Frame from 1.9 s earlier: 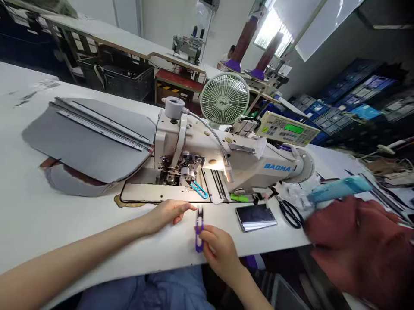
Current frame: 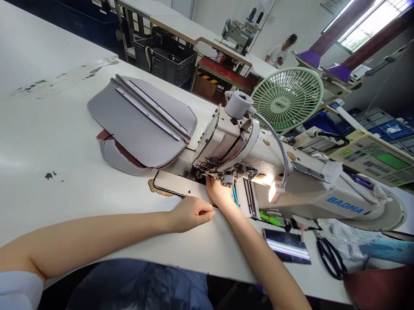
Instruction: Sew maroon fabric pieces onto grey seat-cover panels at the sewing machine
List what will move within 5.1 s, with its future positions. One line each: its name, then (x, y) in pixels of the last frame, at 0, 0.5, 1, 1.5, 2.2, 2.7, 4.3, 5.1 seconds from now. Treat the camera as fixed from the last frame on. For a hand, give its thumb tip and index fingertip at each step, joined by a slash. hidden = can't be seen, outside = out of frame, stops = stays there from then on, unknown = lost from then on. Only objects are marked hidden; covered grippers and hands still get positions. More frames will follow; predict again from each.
small metal bobbin: hidden hidden hidden (222, 198) (232, 225) (232, 227) hidden hidden
left hand: (213, 213)/(197, 216) (213, 214)/(198, 216) (213, 214)/(199, 216) (219, 205)/(211, 219) (201, 186)/(194, 179) (202, 181)/(195, 181) (363, 288)/(352, 287) (343, 265)/(340, 271)

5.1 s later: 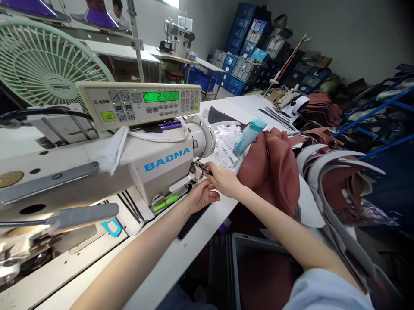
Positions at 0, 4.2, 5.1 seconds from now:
left hand: (215, 179)/(217, 184) (219, 179)/(224, 178) (218, 177)/(224, 179)

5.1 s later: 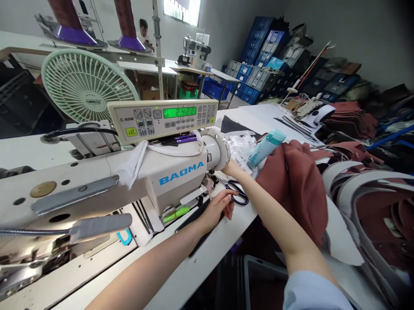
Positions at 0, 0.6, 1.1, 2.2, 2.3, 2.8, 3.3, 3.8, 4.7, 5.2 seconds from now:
left hand: (232, 195)/(237, 197) (231, 194)/(237, 199) (229, 193)/(235, 198) (229, 191)/(235, 194) (229, 191)/(234, 194) (229, 189)/(233, 192) (230, 188)/(233, 195) (115, 301)/(124, 263) outside outside

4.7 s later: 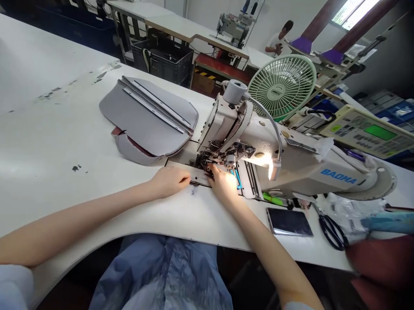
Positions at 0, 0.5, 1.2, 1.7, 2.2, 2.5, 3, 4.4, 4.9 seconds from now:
purple thread snips: hidden hidden hidden hidden hidden hidden (215, 182) (254, 207) (254, 207)
grey and maroon seat-cover panel: (149, 119) (149, 119) (149, 119) (149, 119) (149, 119) (149, 119) (149, 119) hidden (96, 165)
left hand: (189, 181)/(181, 186) (186, 185)/(181, 190) (198, 198)/(192, 203) (196, 188)/(185, 194) (192, 165)/(186, 171) (186, 173)/(177, 180) (210, 196)/(199, 198) unknown
right hand: (210, 177)/(209, 167) (209, 176)/(208, 165) (214, 181)/(206, 176) (210, 183)/(202, 176) (206, 167)/(207, 169) (208, 178)/(210, 178) (216, 186)/(218, 187) (207, 183)/(198, 171) (173, 181)/(174, 179)

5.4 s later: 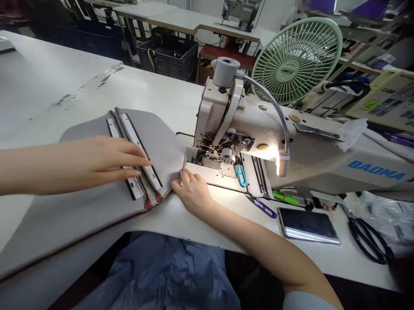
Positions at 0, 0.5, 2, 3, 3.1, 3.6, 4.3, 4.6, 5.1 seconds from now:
grey and maroon seat-cover panel: (100, 194) (124, 182) (115, 192) (115, 191) (114, 191) (122, 183) (137, 171) stops
long white strip with black edge: hidden hidden hidden outside (370, 309) (186, 246) (186, 232) stops
left hand: (151, 179)/(158, 171) (187, 172)/(199, 165) (183, 189)/(179, 190) (184, 187)/(180, 186) (184, 188)/(181, 187) (183, 181)/(194, 176) (182, 179)/(199, 173) (182, 181)/(198, 173) (184, 183)/(198, 175)
right hand: (180, 184)/(178, 183) (196, 185)/(193, 185) unknown

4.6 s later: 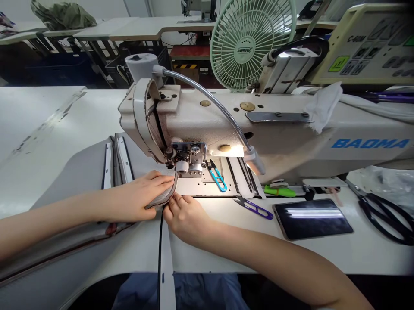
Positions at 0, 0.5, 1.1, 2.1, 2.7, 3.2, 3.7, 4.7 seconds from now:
grey and maroon seat-cover panel: (81, 211) (80, 214) (83, 219) (85, 220) (87, 213) (90, 214) (91, 216) (97, 194)
long white strip with black edge: (166, 263) (166, 263) (165, 266) (166, 271) (160, 260) (169, 243) (164, 234) (165, 232)
left hand: (152, 204)/(173, 188) (156, 205)/(173, 190) (157, 205)/(174, 188) (160, 202)/(170, 192) (167, 190)/(165, 193) (167, 186)/(169, 189) (174, 186)/(172, 189) (170, 184)/(174, 184)
right hand: (170, 212)/(170, 210) (171, 211)/(172, 214) (171, 209)/(172, 211) (171, 207)/(172, 208) (172, 209)/(167, 201) (174, 201)/(172, 197) (173, 207)/(173, 206) (171, 214)/(171, 208)

